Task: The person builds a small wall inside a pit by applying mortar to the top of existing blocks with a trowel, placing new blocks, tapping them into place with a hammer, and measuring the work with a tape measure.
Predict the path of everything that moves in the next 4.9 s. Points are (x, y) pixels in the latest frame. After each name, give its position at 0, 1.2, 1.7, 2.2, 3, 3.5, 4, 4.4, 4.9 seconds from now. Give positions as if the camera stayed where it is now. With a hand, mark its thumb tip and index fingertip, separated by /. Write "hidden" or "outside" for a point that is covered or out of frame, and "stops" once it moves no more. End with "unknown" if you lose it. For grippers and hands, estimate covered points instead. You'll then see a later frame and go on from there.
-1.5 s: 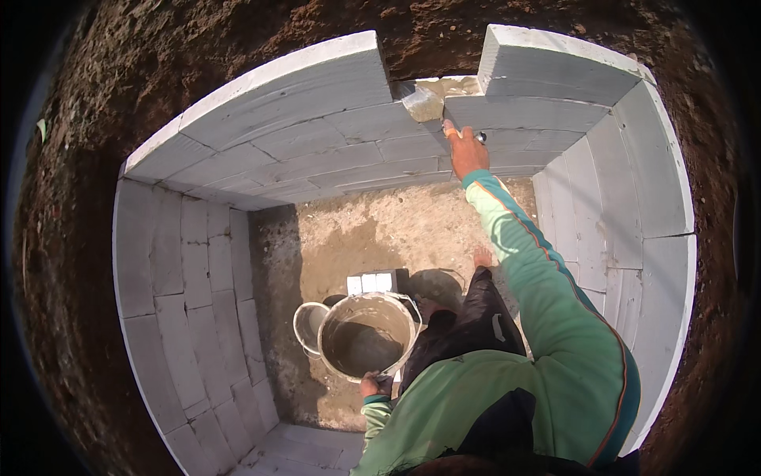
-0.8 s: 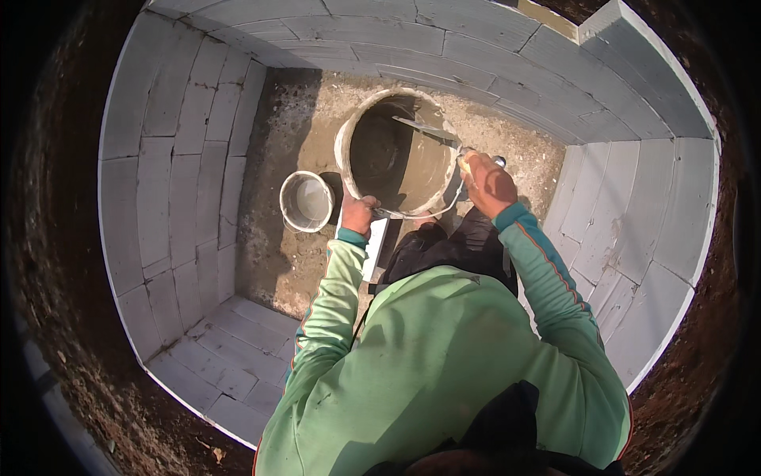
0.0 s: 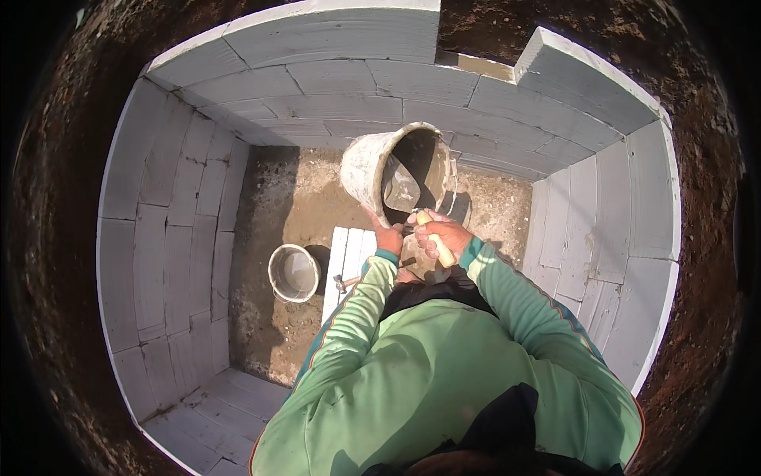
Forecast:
large white mortar bucket: (396, 173) (377, 231) (387, 204) (368, 244) (371, 204) (369, 188) (368, 178) (376, 170) (378, 180)
wooden-handled trowel: (414, 208) (558, 22) (525, 65) (566, 88) (513, 196) (388, 202) (365, 160) (405, 162) (395, 206)
left hand: (393, 229)/(363, 212) (386, 270)/(386, 269) (386, 251)/(385, 247) (376, 287)/(378, 285) (371, 257)/(368, 249) (355, 252)/(352, 235) (338, 241)/(338, 220) (358, 232)/(332, 190) (367, 236)/(367, 229)
right hand: (416, 230)/(407, 221) (595, 16)/(587, 16) (534, 89)/(533, 87) (558, 115)/(563, 107) (513, 206)/(517, 189) (410, 211)/(408, 203) (400, 187)/(392, 179) (412, 191)/(413, 181) (415, 223)/(409, 219)

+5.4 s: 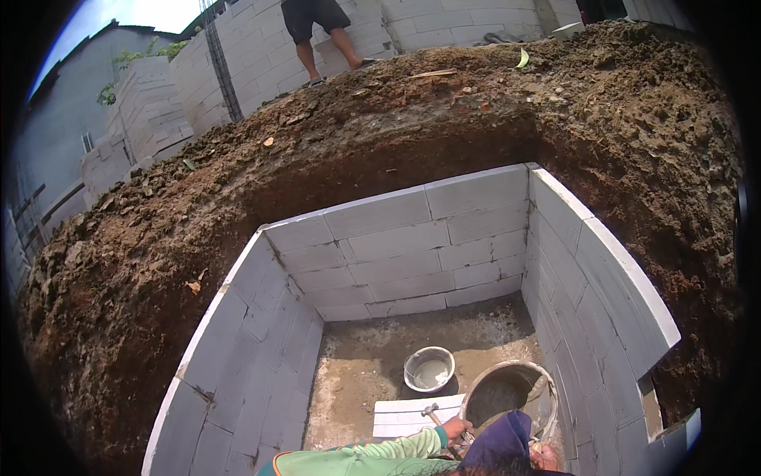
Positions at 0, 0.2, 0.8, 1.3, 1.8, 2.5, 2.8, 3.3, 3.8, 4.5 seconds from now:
large white mortar bucket: (509, 402) (499, 411) (509, 433) (445, 436) outside (336, 440) (380, 399) (516, 418) (523, 433) (439, 448)
wooden-handled trowel: (537, 411) (522, 412) (516, 455) (456, 454) (456, 454) (456, 454) (456, 454) (519, 424) (605, 459) (575, 461)
left hand: (474, 426)/(473, 427) (467, 436)/(467, 439) (474, 467)/(478, 462) (434, 472)/(435, 463) outside (337, 459)/(344, 459) (365, 429)/(372, 425) (467, 437)/(476, 425) (483, 452)/(488, 453) (415, 472)/(417, 472)
right hand: (524, 441)/(526, 434) (511, 445)/(511, 438) (521, 472)/(520, 468) (480, 435)/(485, 430) (362, 386)/(373, 391) (479, 197)/(490, 168) (399, 336)/(401, 323) (510, 446)/(513, 447) outside/(589, 474) (549, 468)/(554, 471)

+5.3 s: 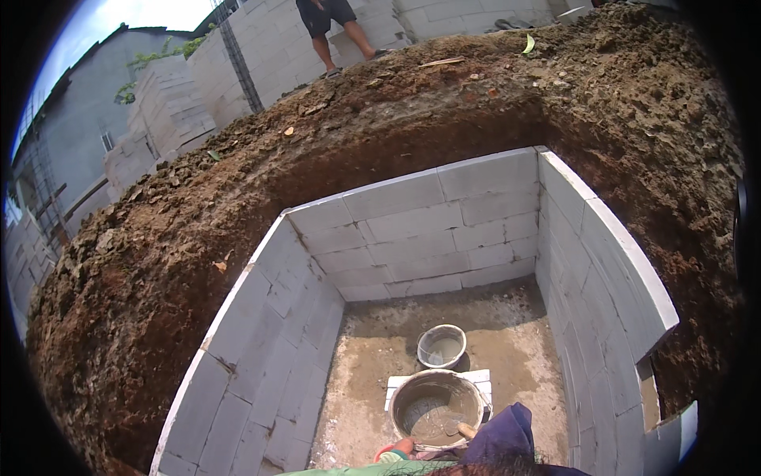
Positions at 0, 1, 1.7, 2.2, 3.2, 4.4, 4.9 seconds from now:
large white mortar bucket: (436, 409) (411, 426) (400, 433) (403, 393) hidden (417, 388) (417, 388)
wooden-handled trowel: (464, 431) (426, 441) stops
left hand: (423, 445)/(424, 446) (391, 450)/(398, 447) (388, 456)/(394, 454) (413, 419)/(409, 425) (481, 379)/(483, 376) (598, 308)/(599, 258) (588, 323)/(606, 288)
right hand: (503, 436)/(498, 437) outside outside outside (598, 397)/(623, 389) unknown

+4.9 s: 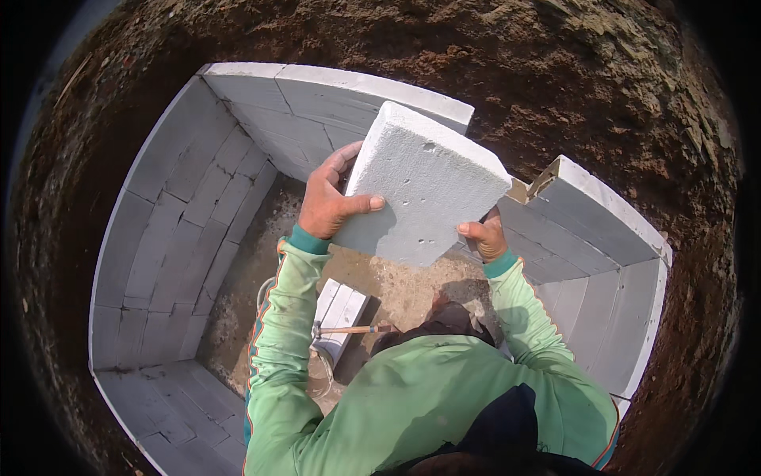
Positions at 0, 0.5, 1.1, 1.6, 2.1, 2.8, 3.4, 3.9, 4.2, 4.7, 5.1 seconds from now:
short cut white concrete block: (422, 184) (437, 213) (435, 263) (512, 210) (546, 144) (519, 150) (511, 160) stops
ball-peen hammer with wooden handle: (347, 330) (347, 330) (347, 330) (347, 330) (347, 330) (347, 330) (347, 330) (347, 330) (347, 330) (352, 331) (471, 271)
left hand: (384, 203)/(367, 145) (408, 244)/(419, 182) (410, 297)/(429, 288) (486, 223)/(534, 176) (517, 130)/(558, 102) (509, 141)/(542, 120) (502, 157)/(534, 137) (433, 355)/(414, 368) (439, 373)/(412, 376) (407, 377)/(390, 380) (419, 305)/(409, 275)
right hand: (464, 226)/(467, 181) (527, 250)/(555, 194) (481, 237)/(462, 249) (570, 235)/(573, 170) (574, 157)/(579, 120) (557, 162)/(559, 132) (544, 177)/(550, 146) (457, 291)/(455, 281) (406, 334)/(400, 321) (376, 342)/(376, 331) (485, 306)/(490, 292)

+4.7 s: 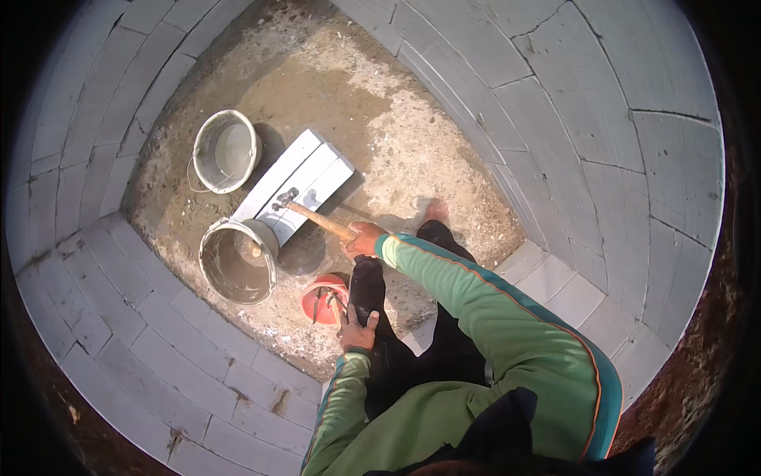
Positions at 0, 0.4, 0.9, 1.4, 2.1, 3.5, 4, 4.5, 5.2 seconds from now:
ball-peen hammer with wooden handle: (319, 219) (577, 279) hidden hidden (637, 279) (723, 275) hidden (729, 305) (723, 290)
left hand: (375, 311)/(349, 300) (458, 257)/(469, 204) (693, 197)/(711, 149) (695, 203)/(712, 154) (690, 196)/(711, 153) (690, 207)/(717, 167) (702, 179)/(715, 130) (690, 249)/(720, 204) (688, 242)/(718, 203)
right hand: (347, 245)/(350, 225) (554, 324)/(563, 301) (701, 346)/(717, 332) (702, 320)/(719, 299) (625, 296)/(633, 287) (695, 309)/(705, 284) (713, 292)/(727, 267) (704, 331)/(708, 306) (696, 314)/(708, 292)

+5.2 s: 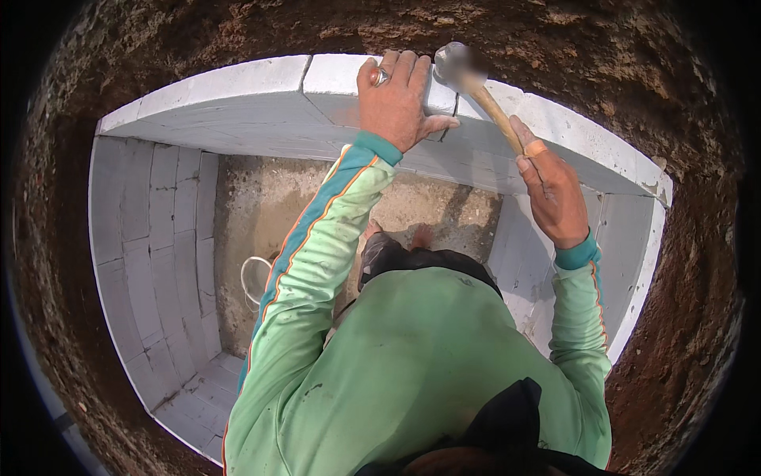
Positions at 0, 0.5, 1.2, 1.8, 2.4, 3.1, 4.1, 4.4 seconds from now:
ball-peen hammer with wooden handle: (493, 109) (469, 182) (467, 191) (405, 93) (439, 215) (391, 265) (372, 341) (372, 345)
left hand: (450, 124)/(425, 61) (380, 106)/(386, 51) (372, 116)/(346, 61) (336, 130)/(319, 84) (351, 266)/(331, 253) (376, 341)/(379, 341) (390, 330)/(388, 338) (372, 334)/(381, 335)
right hand: (522, 162)/(519, 122) (501, 200)/(490, 178) (491, 221)/(490, 194) (475, 143)/(462, 108) (449, 232)/(453, 217) (419, 260)/(414, 255) (395, 329)/(392, 325) (376, 295)/(376, 291)

